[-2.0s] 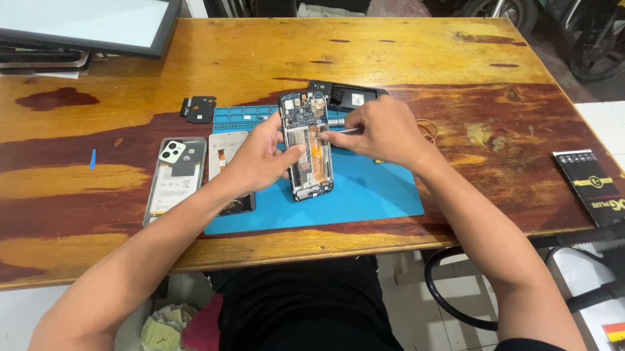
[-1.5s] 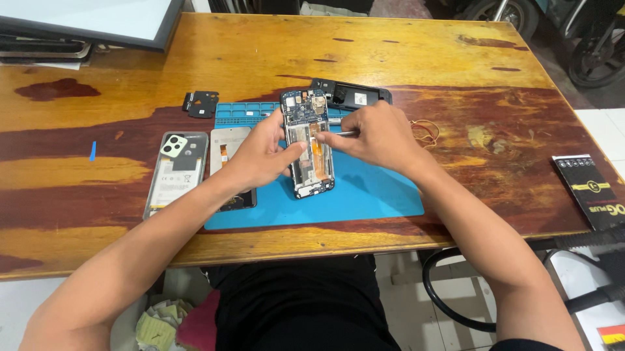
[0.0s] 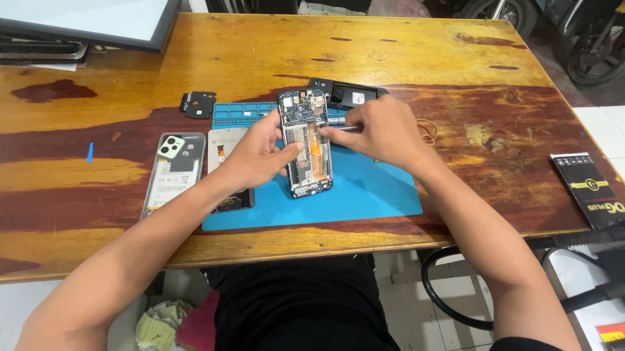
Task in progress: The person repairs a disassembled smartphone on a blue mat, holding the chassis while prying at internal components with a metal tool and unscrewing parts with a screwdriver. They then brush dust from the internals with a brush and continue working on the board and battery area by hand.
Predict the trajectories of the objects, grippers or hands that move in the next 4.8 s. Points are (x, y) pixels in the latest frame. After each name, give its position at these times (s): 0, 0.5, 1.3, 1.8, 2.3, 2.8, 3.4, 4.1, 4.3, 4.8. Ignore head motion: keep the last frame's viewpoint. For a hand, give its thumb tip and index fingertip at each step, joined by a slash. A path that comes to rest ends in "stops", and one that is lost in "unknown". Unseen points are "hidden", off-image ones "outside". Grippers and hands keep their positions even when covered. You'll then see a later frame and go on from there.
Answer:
left hand: (303, 146)/(305, 118) (302, 147)/(305, 116) (303, 147)/(306, 119) (303, 145)/(305, 111) (301, 145)/(303, 116) (305, 133)/(308, 116) (302, 132)/(306, 117) (305, 133)/(310, 118) (307, 141)/(307, 120) (302, 139)/(303, 125)
right hand: (323, 135)/(353, 139) (321, 134)/(350, 137) (324, 125)/(355, 136) (326, 122)/(356, 127) (325, 126)/(343, 126) (323, 128)/(345, 138) (324, 128)/(348, 138) (325, 130)/(353, 135) (322, 133)/(354, 140) (320, 141)/(344, 146)

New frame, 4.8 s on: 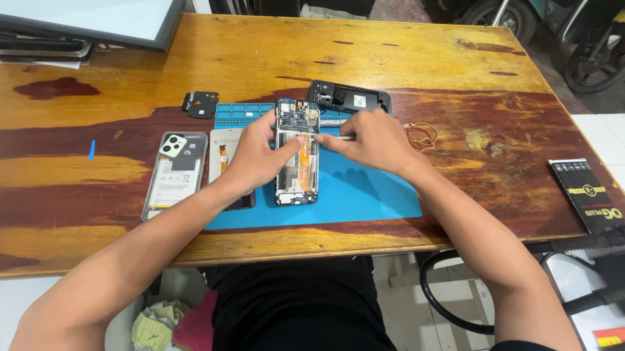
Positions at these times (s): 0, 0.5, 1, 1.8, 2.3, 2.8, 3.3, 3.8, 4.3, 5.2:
right hand: (321, 143)/(345, 148) (326, 139)/(340, 139) (328, 144)/(333, 142) (328, 141)/(339, 137) (324, 144)/(338, 143) (317, 142)/(358, 154) (318, 142)/(357, 156) (320, 139)/(354, 151) (320, 141)/(357, 154) (316, 150)/(360, 162)

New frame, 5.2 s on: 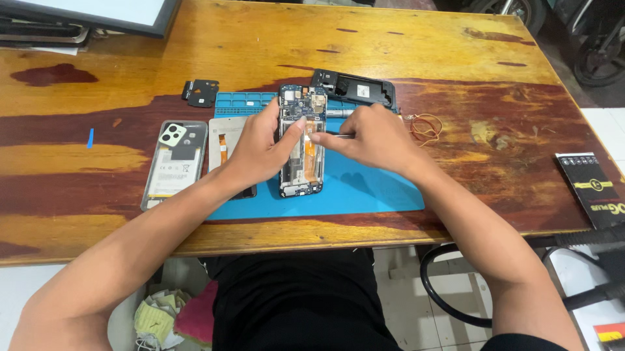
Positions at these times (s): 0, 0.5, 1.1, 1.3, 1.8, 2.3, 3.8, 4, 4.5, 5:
open smartphone chassis: (303, 141) (304, 140) (303, 140) (304, 138) (295, 126) (296, 120) (299, 101) (307, 103) (301, 119) (289, 115)
thin metal pry tool: (343, 136) (343, 135) (346, 134) (328, 153) (345, 142) (334, 139) (322, 127) (320, 126) (324, 115) (327, 104)
left hand: (303, 123)/(307, 113) (304, 120)/(308, 112) (303, 118)/(305, 114) (304, 117)/(303, 112) (307, 130)/(299, 86) (297, 143)/(284, 83) (290, 102)/(288, 73) (291, 99)/(294, 74) (293, 83)/(304, 80) (287, 85)/(290, 83)
right hand: (318, 141)/(362, 154) (316, 140)/(361, 151) (318, 140)/(358, 151) (303, 158)/(347, 167) (323, 152)/(344, 150) (322, 155)/(355, 152) (309, 161)/(316, 81) (309, 162)/(318, 75) (316, 125)/(300, 104) (321, 103)/(323, 112)

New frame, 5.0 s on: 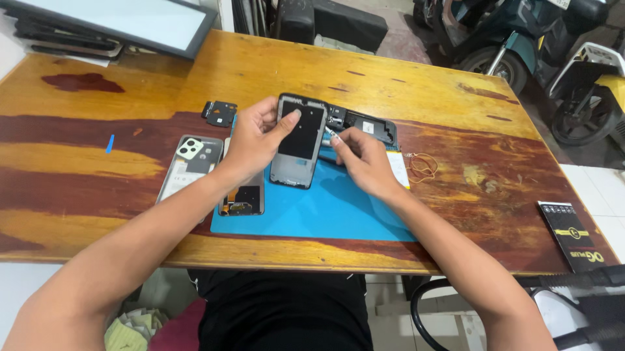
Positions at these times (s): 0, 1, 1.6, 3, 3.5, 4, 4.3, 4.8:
open smartphone chassis: (298, 141) (282, 149) (282, 152) (304, 178) (301, 181) (288, 172) (289, 171) (294, 175)
thin metal pry tool: (333, 135) (333, 147) (339, 140) (324, 141) (322, 144) (350, 135) (339, 136) (348, 158)
left hand: (299, 114)/(302, 113) (281, 101)/(300, 111) (258, 90)/(302, 119) (283, 117)/(331, 144) (276, 116)/(328, 150) (269, 107)/(315, 148) (268, 106)/(315, 147) (279, 115)/(320, 142)
right hand: (328, 133)/(328, 142) (325, 150)/(329, 149) (334, 142)/(333, 135) (336, 153)/(324, 132) (324, 152)/(321, 135) (353, 135)/(356, 132) (344, 139)/(345, 132) (331, 151)/(328, 129)

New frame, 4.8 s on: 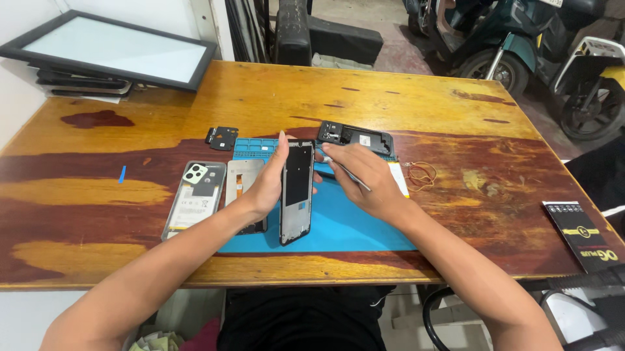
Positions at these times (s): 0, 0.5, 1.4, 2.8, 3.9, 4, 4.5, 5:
open smartphone chassis: (297, 191) (297, 192) (294, 186) (292, 180) (295, 175) stops
thin metal pry tool: (348, 172) (353, 171) (343, 196) (334, 200) (342, 188) (340, 185) stops
left hand: (278, 135)/(320, 157) (281, 138)/(315, 152) (288, 144)/(312, 139) (281, 135)/(300, 140) (282, 135)/(294, 147) (279, 138)/(296, 146) (281, 130)/(302, 136) (282, 136)/(300, 144)
right hand: (331, 166)/(325, 145) (335, 163)/(326, 143) (327, 175)/(319, 159) (320, 188)/(312, 165) (325, 174)/(319, 148) (324, 174)/(318, 148) (323, 176)/(317, 150) (326, 169)/(321, 143)

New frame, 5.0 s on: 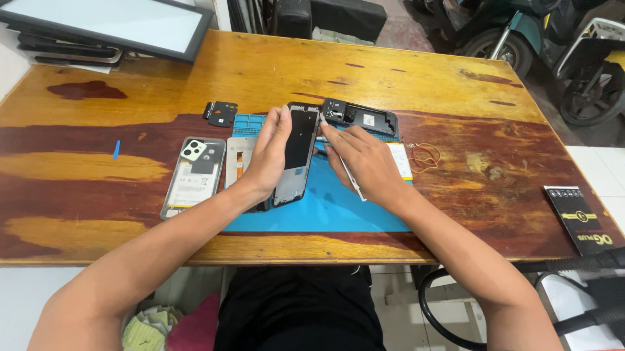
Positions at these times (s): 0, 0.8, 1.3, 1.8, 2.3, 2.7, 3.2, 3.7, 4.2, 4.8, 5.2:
thin metal pry tool: (344, 163) (345, 165) (354, 158) (341, 171) (335, 177) (343, 179) (344, 179) (344, 179) (338, 177) (340, 183) (343, 184)
left hand: (283, 113)/(301, 122) (283, 109)/(304, 119) (303, 126)/(310, 123) (301, 126)/(308, 121) (291, 111)/(306, 122) (295, 114)/(311, 124) (296, 116)/(313, 124) (299, 119)/(315, 124) stops
right hand: (328, 149)/(323, 122) (329, 151)/(321, 122) (338, 143)/(333, 114) (326, 165)/(320, 143) (319, 177)/(316, 171) (320, 175)/(318, 172) (322, 178)/(316, 172) (324, 180)/(318, 174) (323, 177)/(318, 171) (324, 188)/(318, 178) (322, 184)/(320, 181)

